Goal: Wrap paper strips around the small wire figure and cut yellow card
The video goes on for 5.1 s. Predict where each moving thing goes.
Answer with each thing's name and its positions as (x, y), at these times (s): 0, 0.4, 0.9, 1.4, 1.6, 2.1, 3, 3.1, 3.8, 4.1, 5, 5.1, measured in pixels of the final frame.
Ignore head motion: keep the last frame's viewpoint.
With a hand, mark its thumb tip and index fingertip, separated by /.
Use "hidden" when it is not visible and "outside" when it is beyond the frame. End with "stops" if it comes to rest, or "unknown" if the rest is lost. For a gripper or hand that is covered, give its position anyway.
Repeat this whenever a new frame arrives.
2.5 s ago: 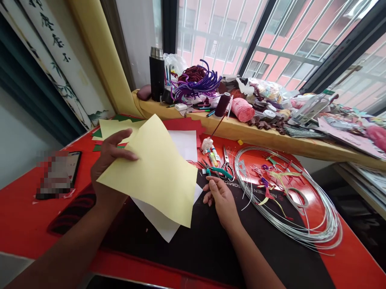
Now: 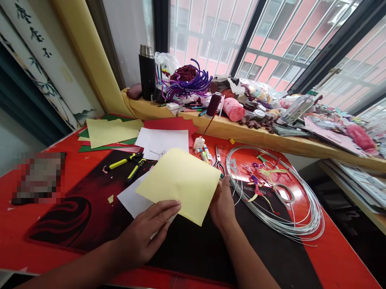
yellow card sheet: (180, 185) (180, 193) (167, 210) (168, 213) (164, 214) (164, 156) (185, 186) (186, 187) (186, 189) (185, 188) (162, 151) (161, 150)
left hand: (165, 223)/(183, 209) (147, 197)/(153, 181) (162, 184)/(163, 178) (161, 197)/(163, 186) (160, 183)/(165, 173) (152, 157)/(150, 154) (167, 174)/(172, 171) (168, 175)/(173, 171) (168, 176)/(173, 172) (168, 176)/(173, 172) (147, 154)/(148, 153) (146, 153)/(146, 153)
right hand: (225, 172)/(203, 171) (211, 175)/(206, 178) (198, 183)/(191, 188) (200, 181)/(195, 181) (201, 180)/(198, 183) (204, 177)/(198, 181) unknown

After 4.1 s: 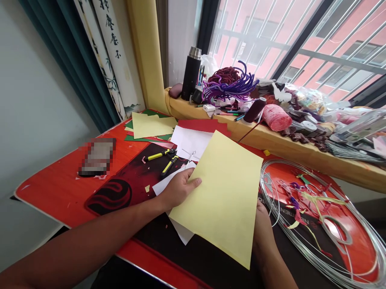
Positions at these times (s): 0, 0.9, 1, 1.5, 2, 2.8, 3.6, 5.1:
yellow card sheet: (222, 196) (199, 152) (198, 151) (198, 151) (194, 145) (184, 141) (186, 144) (191, 148)
teal-handled pliers: (238, 180) (238, 180) (238, 180) (238, 180) (238, 180) (235, 180) (225, 181) (225, 181)
left hand: (207, 179)/(207, 175) (187, 153)/(184, 151) (186, 152)/(183, 151) (186, 154)/(183, 153) (183, 151)/(180, 149) (177, 147)/(174, 145) (178, 149)/(177, 145) (181, 149)/(179, 147)

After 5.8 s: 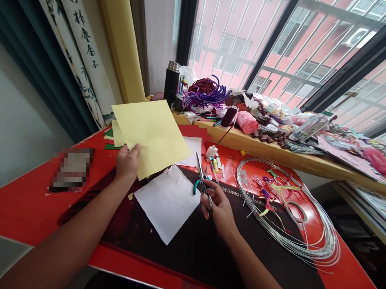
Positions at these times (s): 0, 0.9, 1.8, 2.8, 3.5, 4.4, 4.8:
yellow card sheet: (152, 136) (155, 138) (156, 139) (163, 133) (168, 126) (168, 118) (170, 123)
metal scissors: (202, 180) (196, 194) (195, 194) (199, 193) (197, 193) stops
left hand: (142, 143)/(141, 143) (145, 144)/(142, 142) (144, 144)/(143, 142) (156, 130)/(154, 130) (160, 127)/(158, 125) (154, 120)/(155, 119) (157, 125)/(157, 123)
right hand: (202, 193)/(202, 183) (192, 209)/(191, 192) stops

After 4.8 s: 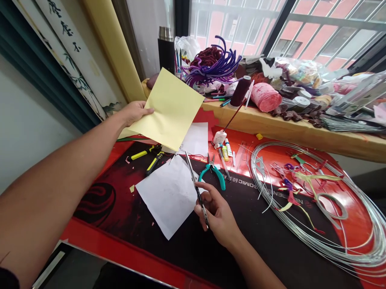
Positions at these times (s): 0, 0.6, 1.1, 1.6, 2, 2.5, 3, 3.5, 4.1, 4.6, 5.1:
yellow card sheet: (170, 108) (171, 115) (168, 114) (166, 112) (168, 115) stops

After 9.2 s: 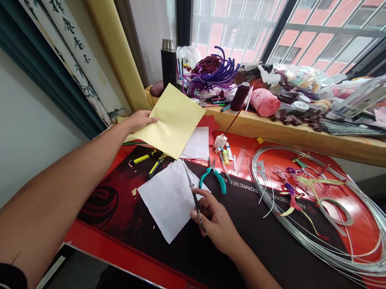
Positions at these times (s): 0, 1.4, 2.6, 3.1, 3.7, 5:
yellow card sheet: (172, 121) (153, 121) (146, 123) (148, 123) (148, 124) (147, 126)
metal scissors: (194, 192) (193, 192) (188, 178) (189, 175) (190, 175) (188, 183)
left hand: (159, 119)/(159, 117) (140, 130)/(139, 127) (132, 130)/(131, 128) (134, 131)/(134, 129) stops
right hand: (190, 210)/(189, 192) (190, 209)/(190, 193) (183, 193)/(186, 184) (186, 190)/(187, 184) (188, 190)/(189, 180) (185, 200)/(186, 182)

